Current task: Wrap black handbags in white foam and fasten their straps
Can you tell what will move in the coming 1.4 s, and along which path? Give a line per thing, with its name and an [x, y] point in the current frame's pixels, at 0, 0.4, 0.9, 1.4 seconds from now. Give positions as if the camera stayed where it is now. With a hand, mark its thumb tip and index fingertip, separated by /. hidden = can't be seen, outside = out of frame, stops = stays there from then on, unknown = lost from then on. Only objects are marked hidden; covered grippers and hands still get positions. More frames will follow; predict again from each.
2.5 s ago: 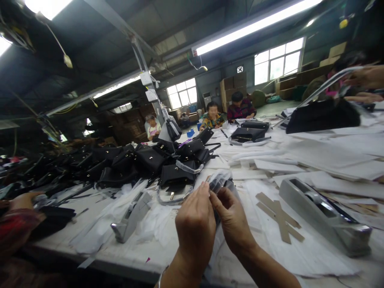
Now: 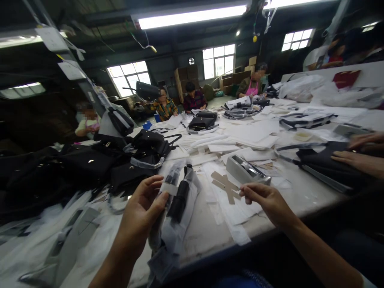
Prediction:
black handbag: [175, 212] [167, 231] [164, 233] [169, 227]
piece of clear tape: [238, 192] [174, 190] [173, 192] [170, 190]
left hand: [171, 189]/[163, 179] [177, 194]/[170, 181] [171, 196]/[166, 183] [171, 194]/[168, 184]
right hand: [245, 190]/[241, 190] [177, 193]/[183, 202] [178, 196]/[179, 205] [175, 194]/[173, 189]

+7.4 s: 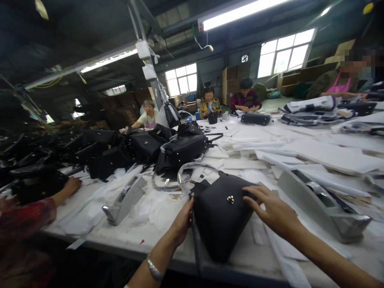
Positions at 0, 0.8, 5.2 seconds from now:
black handbag: [221, 212] [215, 225] [222, 215]
left hand: [194, 197]/[200, 194] [193, 208]/[192, 192] unknown
right hand: [245, 201]/[241, 192] [250, 243]/[239, 209] [237, 151]/[240, 149]

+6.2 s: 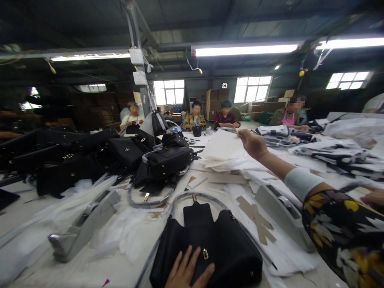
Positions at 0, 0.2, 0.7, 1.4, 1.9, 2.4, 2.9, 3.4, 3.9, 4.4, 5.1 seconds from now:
black handbag: [207, 250] [206, 252] [206, 253] [190, 258] [193, 270] [199, 263] [204, 253] [201, 253] [203, 253] [204, 254] [200, 236]
thin white foam sheet: [223, 148] [228, 169] [230, 216] [217, 223] [201, 240] [206, 240] [206, 239] [201, 240] [203, 238] [205, 244] [202, 228]
left hand: [198, 272]/[214, 267] [199, 287]/[212, 264] outside/[214, 266] outside/[214, 267] outside/[211, 270] outside [206, 268]/[204, 242] [207, 269]/[205, 252] [208, 269]/[206, 253] [202, 281]/[203, 250] [196, 222]/[194, 218]
right hand: [239, 135]/[239, 134] [253, 164]/[245, 165] [254, 220]/[242, 216] [229, 249]/[212, 235] [213, 276]/[195, 252] [213, 282]/[198, 255] [217, 259]/[205, 248] [221, 263]/[208, 256] [227, 264]/[207, 255] [228, 276]/[208, 252] [215, 226]/[209, 216]

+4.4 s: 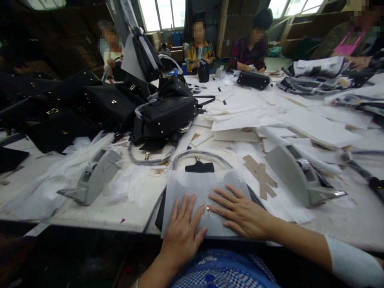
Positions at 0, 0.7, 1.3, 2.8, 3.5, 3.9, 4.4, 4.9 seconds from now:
black handbag: [205, 208] [202, 195] [202, 190] [202, 191] [202, 200] [203, 204] [206, 204] [208, 203]
thin white foam sheet: [206, 202] [204, 188] [203, 188] [203, 189] [203, 197] [209, 202] [212, 206] [214, 205]
left hand: [202, 227]/[205, 207] [198, 184]/[196, 178] [196, 187]/[194, 180] [194, 187]/[189, 186] [192, 186]/[193, 182] [209, 225]/[208, 192] [210, 224]/[209, 196] [210, 229]/[209, 197]
right hand: [226, 227]/[209, 209] [218, 187]/[212, 177] [217, 183]/[215, 181] [214, 179]/[217, 185] [211, 187]/[214, 184] [210, 185]/[212, 182] [211, 191]/[208, 180] [203, 174]/[200, 165]

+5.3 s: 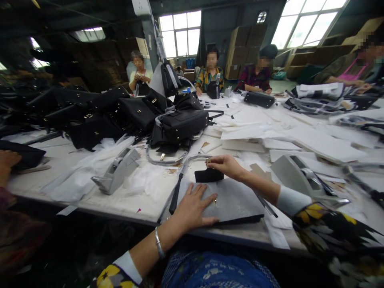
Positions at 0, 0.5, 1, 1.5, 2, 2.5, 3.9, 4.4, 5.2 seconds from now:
thin white foam sheet: [222, 202] [216, 202] [212, 201] [217, 203] [218, 198] [210, 202] [211, 199] stops
rectangular white foam pad: [242, 146] [242, 146] [242, 146] [242, 146] [239, 145] [210, 189] [213, 202] [215, 202] [217, 201]
left hand: [218, 222]/[218, 195] [218, 223]/[212, 197] [218, 219]/[221, 210] [214, 216]/[220, 209] [214, 217]/[220, 209] [215, 218]/[219, 208] [216, 217]/[222, 200] unknown
right hand: [208, 165]/[206, 164] [223, 205]/[212, 201] [216, 202]/[214, 204] [238, 180]/[233, 177] [244, 150]/[245, 146] [232, 193]/[225, 185] [232, 209]/[223, 205] [266, 125]/[265, 124] [284, 143]/[278, 136]

